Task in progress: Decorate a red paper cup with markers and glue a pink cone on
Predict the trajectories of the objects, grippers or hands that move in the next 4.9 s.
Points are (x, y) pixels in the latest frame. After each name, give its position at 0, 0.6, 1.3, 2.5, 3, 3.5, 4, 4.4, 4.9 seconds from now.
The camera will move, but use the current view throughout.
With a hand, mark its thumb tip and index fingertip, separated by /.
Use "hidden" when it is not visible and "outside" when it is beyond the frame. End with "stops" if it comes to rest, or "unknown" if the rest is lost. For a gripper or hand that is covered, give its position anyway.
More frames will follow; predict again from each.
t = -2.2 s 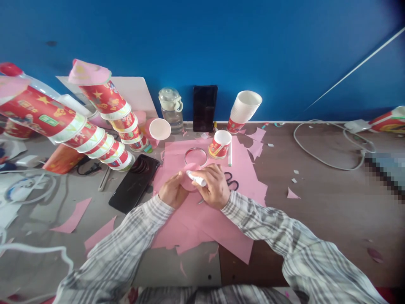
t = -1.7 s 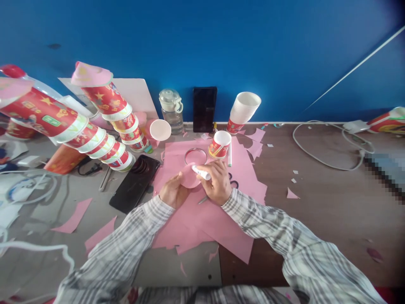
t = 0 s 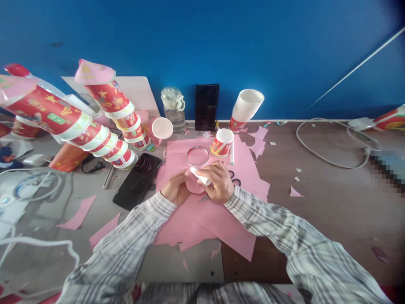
pink paper cone: (193, 181) (193, 179) (193, 176) (193, 175) (193, 170) (193, 173) (193, 170) (194, 171) (191, 177)

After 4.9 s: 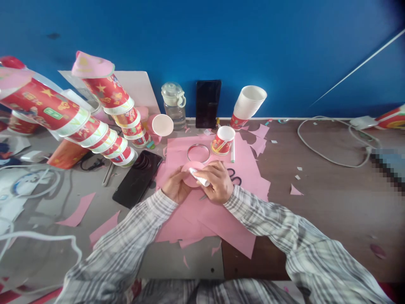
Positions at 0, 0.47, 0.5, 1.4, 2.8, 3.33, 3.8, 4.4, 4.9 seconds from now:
pink paper cone: (192, 175) (192, 171) (192, 172) (192, 169) (192, 166) (193, 168) stops
white glue stick: (199, 177) (201, 173) (199, 175) (199, 173) (203, 167) (198, 176) stops

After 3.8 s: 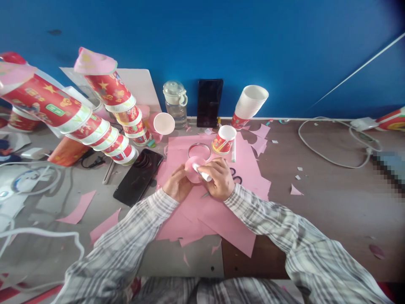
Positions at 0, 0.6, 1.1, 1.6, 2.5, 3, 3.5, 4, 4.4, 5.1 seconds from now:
white glue stick: (202, 172) (202, 172) (200, 173) (201, 173) (216, 161) (212, 170) (208, 169) (204, 175) (203, 174) (203, 171)
right hand: (202, 176)/(197, 167) (202, 176)/(196, 167) (201, 176)/(196, 167) (200, 176)/(196, 168) (216, 167)/(213, 157) (213, 175)/(209, 163) (206, 174)/(204, 163) (203, 181)/(199, 170) (203, 181)/(199, 170) (202, 175)/(199, 166)

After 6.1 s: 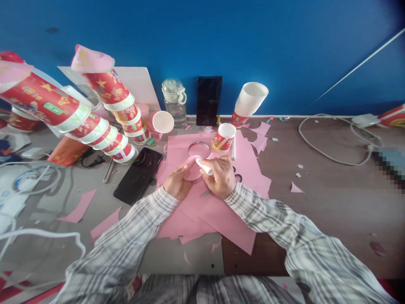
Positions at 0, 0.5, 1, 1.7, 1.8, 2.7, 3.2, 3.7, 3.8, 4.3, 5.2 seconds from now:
pink paper cone: (192, 168) (191, 165) (190, 166) (190, 171) (189, 171) (186, 170) (190, 175) (192, 177) (193, 177) stops
white glue stick: (204, 166) (214, 156) (215, 156) (198, 162) (198, 161) (194, 161) (199, 164) stops
left hand: (190, 165)/(196, 156) (183, 161)/(193, 157) (181, 159)/(193, 157) (182, 167)/(194, 159) (180, 166)/(193, 156) (176, 166)/(191, 155) (181, 173)/(194, 160) (186, 175)/(197, 164) (185, 175)/(197, 164) (185, 175)/(198, 164) (189, 176)/(200, 163)
right hand: (202, 171)/(199, 162) (219, 157)/(214, 154) (228, 147)/(214, 153) (207, 162)/(199, 159) (206, 163)/(199, 159) (201, 167)/(204, 176) (201, 173)/(202, 169) (204, 172)/(207, 169) (204, 174)/(203, 169) (204, 172)/(206, 168) (203, 173)/(208, 172)

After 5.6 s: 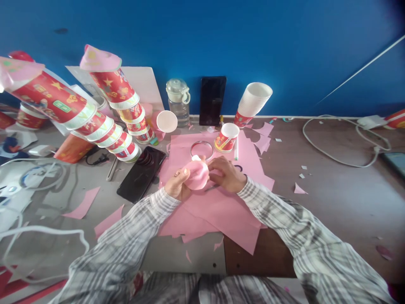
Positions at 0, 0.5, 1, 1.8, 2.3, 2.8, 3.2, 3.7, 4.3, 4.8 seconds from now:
pink paper cone: (197, 175) (197, 175) (195, 171) (203, 175) (229, 150) (255, 126) (244, 136) (228, 148) stops
white glue stick: (201, 160) (201, 160) (207, 153) (210, 152) (210, 152) hidden hidden hidden hidden hidden
small red paper cup: (228, 137) (228, 137) (228, 137) (228, 137) (228, 137) (226, 135) (226, 150) (219, 156) (222, 156) (227, 156)
left hand: (190, 172)/(201, 162) (190, 172)/(202, 162) (185, 167)/(199, 159) (189, 163)/(204, 159) (224, 151)/(217, 133) (230, 142)/(220, 124) (229, 160)/(223, 145) (223, 159)/(218, 155) (226, 160)/(218, 153) (225, 157)/(222, 136)
right hand: (206, 174)/(207, 173) (205, 176)/(204, 173) (208, 164)/(215, 164) (211, 164)/(214, 171) unknown

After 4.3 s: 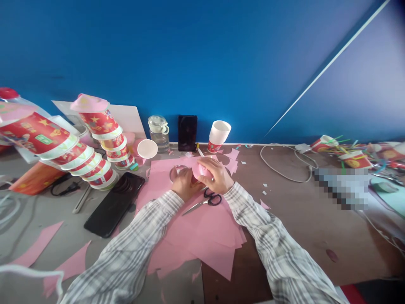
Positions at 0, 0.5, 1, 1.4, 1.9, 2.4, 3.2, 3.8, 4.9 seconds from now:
left hand: (202, 183)/(195, 177) (199, 180)/(196, 163) (192, 176)/(197, 165) (194, 172)/(188, 162) (196, 173)/(191, 163) (197, 176)/(194, 167) (202, 181)/(197, 164) (201, 180)/(198, 164) (201, 186)/(193, 162)
right hand: (197, 177)/(196, 161) (199, 177)/(198, 161) (199, 183)/(201, 157) (202, 178)/(201, 158) (196, 183)/(202, 157) (209, 169)/(202, 159) (198, 183)/(201, 161) (206, 174)/(208, 153) (196, 179)/(196, 165)

